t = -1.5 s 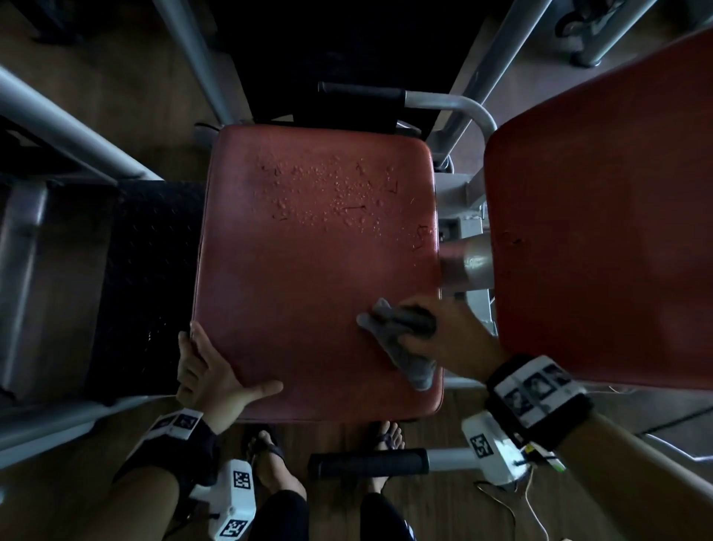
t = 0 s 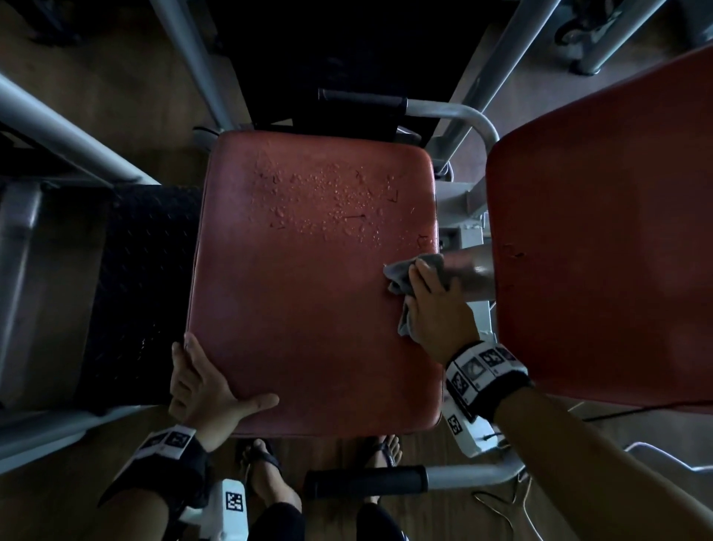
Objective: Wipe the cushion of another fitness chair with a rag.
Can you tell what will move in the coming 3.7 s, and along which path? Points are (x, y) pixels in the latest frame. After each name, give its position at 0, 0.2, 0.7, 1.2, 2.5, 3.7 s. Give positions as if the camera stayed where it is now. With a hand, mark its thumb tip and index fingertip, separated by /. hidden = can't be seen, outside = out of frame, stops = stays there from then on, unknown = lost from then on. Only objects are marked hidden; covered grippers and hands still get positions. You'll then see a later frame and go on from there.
gray cleaning rag: (410, 286) (410, 292) (414, 258) (408, 266) (421, 397) (419, 306)
right hand: (410, 303)/(416, 287) (413, 318)/(419, 300) (413, 269)/(417, 248) (408, 280)/(410, 256) (431, 378)/(445, 360) (427, 291)/(448, 271)

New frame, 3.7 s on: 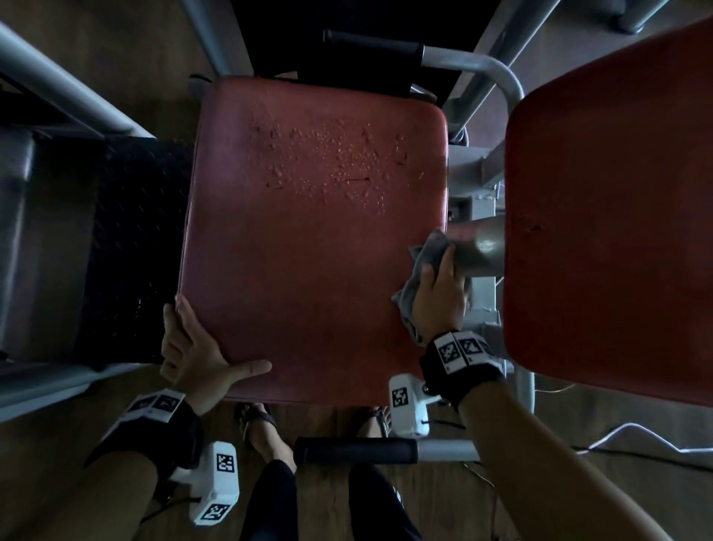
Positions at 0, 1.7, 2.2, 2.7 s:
gray cleaning rag: (421, 279) (426, 148) (425, 162) (425, 177)
right hand: (431, 263)/(454, 244) (411, 163)/(452, 126) unknown

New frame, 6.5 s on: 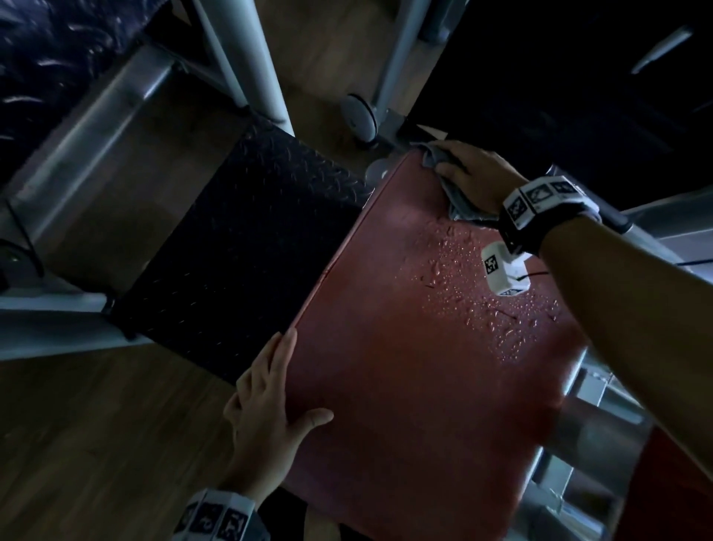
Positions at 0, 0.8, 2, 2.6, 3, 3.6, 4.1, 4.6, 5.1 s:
gray cleaning rag: (455, 185) (468, 252) (418, 329) (425, 306) (441, 284) (447, 259) (412, 258) (389, 280) (406, 210)
right hand: (438, 165)/(431, 141) (470, 267)/(476, 237) (420, 340)/(427, 303) (428, 308)/(437, 276) (441, 279)/(457, 246) (444, 258)/(459, 224) (408, 285)/(402, 236) (375, 319)/(370, 270) (391, 244)/(393, 196)

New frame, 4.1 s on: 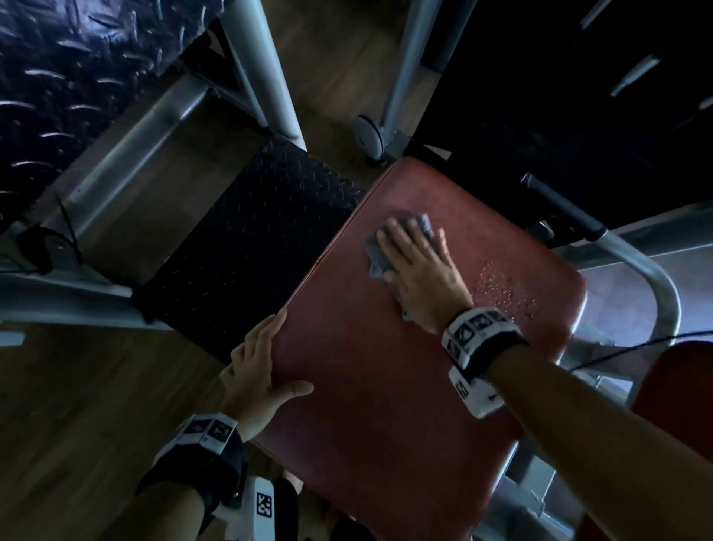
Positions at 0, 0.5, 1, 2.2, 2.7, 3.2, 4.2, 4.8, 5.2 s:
gray cleaning rag: (396, 253) (373, 271) (392, 211) (454, 326) (460, 332) (478, 342) (515, 336) (534, 329) (546, 299)
right hand: (392, 278)/(387, 233) (359, 305)/(356, 261) (377, 240)/(381, 197) (447, 333)/(476, 315) (461, 340)/(484, 319) (477, 349)/(501, 326) (512, 339)/(543, 319) (523, 328)/(546, 304) (531, 299)/(551, 275)

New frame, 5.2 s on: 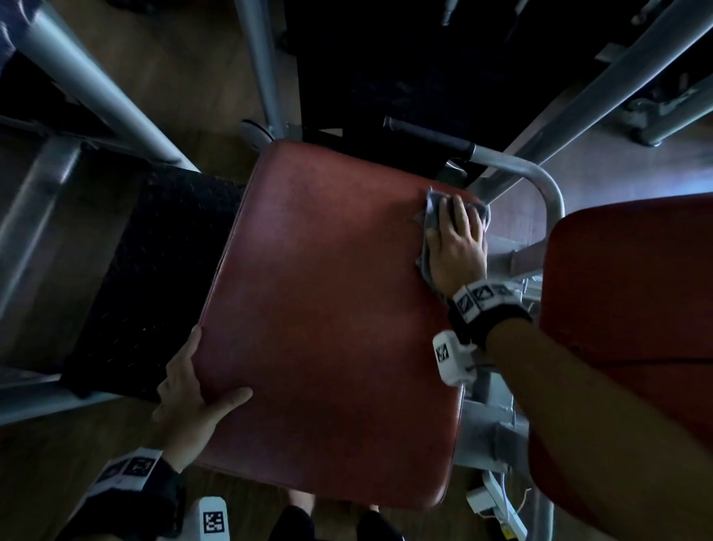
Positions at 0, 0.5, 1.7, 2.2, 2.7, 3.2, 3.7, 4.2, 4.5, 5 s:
gray cleaning rag: (446, 226) (414, 244) hidden (419, 197) (303, 246) (415, 276) (298, 362) (376, 350) (287, 271) (269, 279)
right hand: (432, 231)/(443, 203) (409, 256)/(424, 231) unknown

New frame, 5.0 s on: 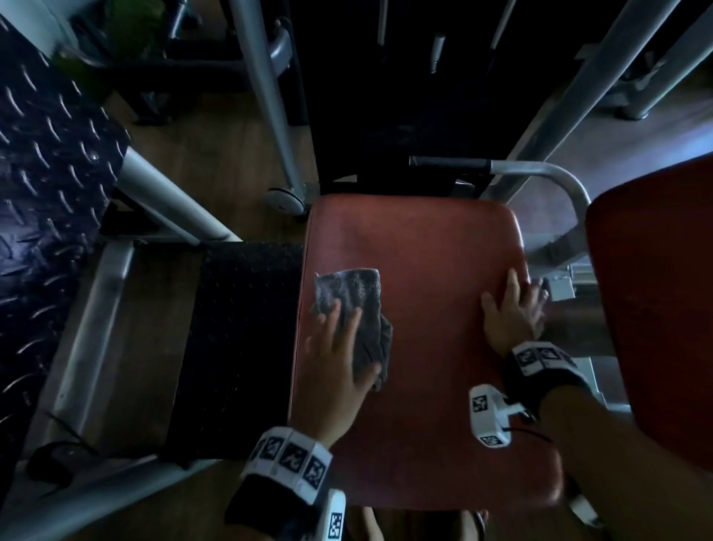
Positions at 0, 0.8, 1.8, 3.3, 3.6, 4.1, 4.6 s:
gray cleaning rag: (354, 312) (332, 229) (326, 235) (314, 347) (313, 328) (308, 353) (304, 431)
left hand: (382, 359)/(358, 303) (351, 239)/(322, 209) (331, 227)/(305, 204) (314, 335)/(288, 310) (314, 318)/(291, 297) (311, 342)/(288, 326) (307, 418)/(279, 400)
right hand: (485, 296)/(510, 271) (484, 291)/(510, 267) (483, 296)/(516, 267) (480, 290)/(514, 264) (481, 292)/(515, 265) (466, 301)/(514, 262) (464, 304)/(513, 262)

